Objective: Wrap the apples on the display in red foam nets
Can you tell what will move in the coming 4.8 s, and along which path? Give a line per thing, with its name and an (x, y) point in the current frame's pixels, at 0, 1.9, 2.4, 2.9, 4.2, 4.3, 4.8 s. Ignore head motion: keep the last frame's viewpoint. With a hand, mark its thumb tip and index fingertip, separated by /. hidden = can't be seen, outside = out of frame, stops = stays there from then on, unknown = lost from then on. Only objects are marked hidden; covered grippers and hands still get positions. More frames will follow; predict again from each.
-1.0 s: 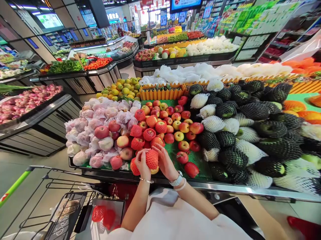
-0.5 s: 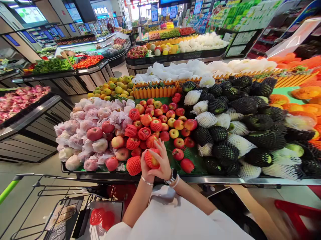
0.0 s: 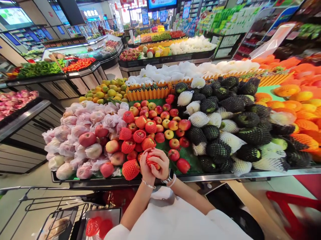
red-yellow apple: (153, 161) hidden (151, 114) stops
red foam net: (152, 161) hidden (151, 115) stops
red foam net: hidden outside (101, 228) (136, 167) (194, 161) (200, 156) (209, 153)
left hand: (147, 153)/(151, 152) (123, 225)/(123, 231) (112, 212)/(113, 213) (135, 181)/(136, 184) (190, 153)/(193, 149) (191, 144)/(196, 141) (188, 127)/(185, 118)

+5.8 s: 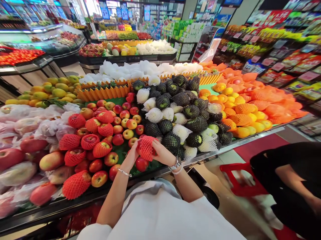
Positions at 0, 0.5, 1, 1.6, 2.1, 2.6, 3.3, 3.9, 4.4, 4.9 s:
red foam net: (146, 148) (148, 148) (149, 149) (149, 149) (145, 146) (142, 146) (139, 145) (134, 148) (134, 147) (132, 146)
red-yellow apple: (141, 145) (145, 148) (151, 148) (151, 147) (145, 143) (144, 144) (139, 142) (134, 146) (134, 143) (132, 143)
left hand: (138, 142)/(142, 140) (140, 144)/(144, 142) (142, 146)/(146, 143) (141, 143)/(145, 141) (135, 140)/(146, 139) (132, 145)/(143, 141) (128, 147)/(138, 140) (125, 149)/(131, 144) (122, 147)/(132, 142) unknown
right hand: (148, 155)/(143, 143) (156, 148)/(151, 146) (153, 155)/(151, 139) (151, 156)/(149, 138) (156, 151)/(155, 143) (148, 160)/(152, 154) (143, 154)/(152, 136) (144, 146)/(141, 143) (141, 146)/(143, 141) (147, 144)/(143, 138)

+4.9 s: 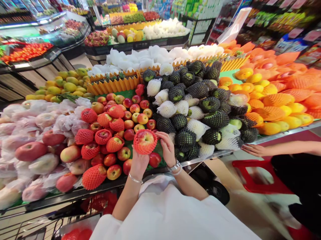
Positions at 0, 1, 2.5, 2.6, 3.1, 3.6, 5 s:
red foam net: (145, 143) (153, 151) (150, 149) (149, 150) (150, 152) (155, 150) (152, 141)
red-yellow apple: (145, 140) (153, 150) (150, 147) (149, 149) (150, 151) (155, 148) (152, 141)
right hand: (161, 141)/(157, 135) (149, 169)/(161, 134) (152, 139)/(150, 137) (151, 139)/(152, 141) (153, 141)/(150, 142) (167, 145)/(157, 138) (158, 149)/(157, 143)

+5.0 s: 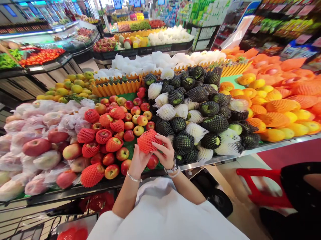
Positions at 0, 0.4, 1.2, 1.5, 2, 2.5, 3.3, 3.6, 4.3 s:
red foam net: (148, 141) (146, 141) (156, 150) (159, 148) (155, 157) (141, 152) (150, 156) (148, 148) (155, 143)
red-yellow apple: (148, 141) (146, 141) (157, 149) (159, 147) (155, 156) (140, 151) (150, 155) (147, 146) (156, 142)
left hand: (138, 143)/(147, 137) (139, 144)/(144, 139) (166, 161)/(149, 139) (139, 166)/(138, 137) (147, 154)/(154, 146) (130, 148)/(140, 143) (141, 151)/(150, 145) (138, 143)/(145, 139) unknown
right hand: (153, 150)/(152, 143) (153, 152)/(149, 151) (167, 141)/(155, 136) (168, 140)/(159, 137) (164, 147)/(153, 142) (148, 151)/(141, 140) (155, 153)/(148, 146) (162, 144)/(157, 129) (162, 135)/(156, 132)

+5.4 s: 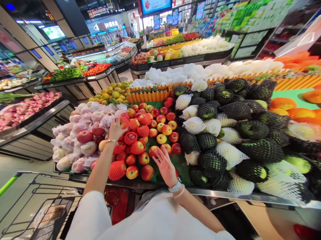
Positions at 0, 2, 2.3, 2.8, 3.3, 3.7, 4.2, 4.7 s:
red foam net: hidden (153, 189) (168, 196) (167, 190) (157, 169) (164, 172) (170, 166) (169, 164)
red apple: (172, 172) (172, 172) (172, 172) (172, 172) (173, 172) (183, 164) (181, 166) (172, 165)
right hand: (166, 156)/(163, 146) (164, 209)/(159, 172) (176, 189)/(175, 181) (175, 183)/(173, 174) (171, 180)/(175, 165) (188, 169)/(186, 159) (185, 171)/(183, 158) (176, 166)/(170, 158)

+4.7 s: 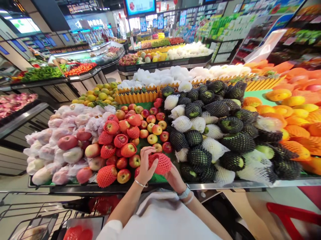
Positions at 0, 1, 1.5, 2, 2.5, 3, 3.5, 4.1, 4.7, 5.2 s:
red foam net: (160, 163) (145, 157) (156, 158) (157, 158) (155, 157) (151, 160) (152, 168) (153, 167) (132, 118) (121, 114)
red apple: (162, 164) (145, 154) (155, 155) (157, 157) (155, 153) (151, 158) (152, 166) (153, 165) (132, 117) (121, 113)
left hand: (156, 158)/(157, 153) (135, 152)/(143, 147) (144, 155)/(153, 150) (155, 157)/(159, 150) (153, 159)/(149, 147) (148, 165)/(146, 152) (157, 182)/(148, 153) (159, 175)/(149, 155) (138, 124)/(129, 110) (127, 117)/(116, 113)
right hand: (166, 165)/(161, 158) (156, 165)/(157, 152) (155, 164)/(160, 148) (159, 155)/(157, 150) (162, 156)/(161, 147) (154, 154)/(152, 152) (163, 163)/(159, 148) (165, 158)/(158, 146) (170, 149)/(170, 138) (174, 164)/(168, 160)

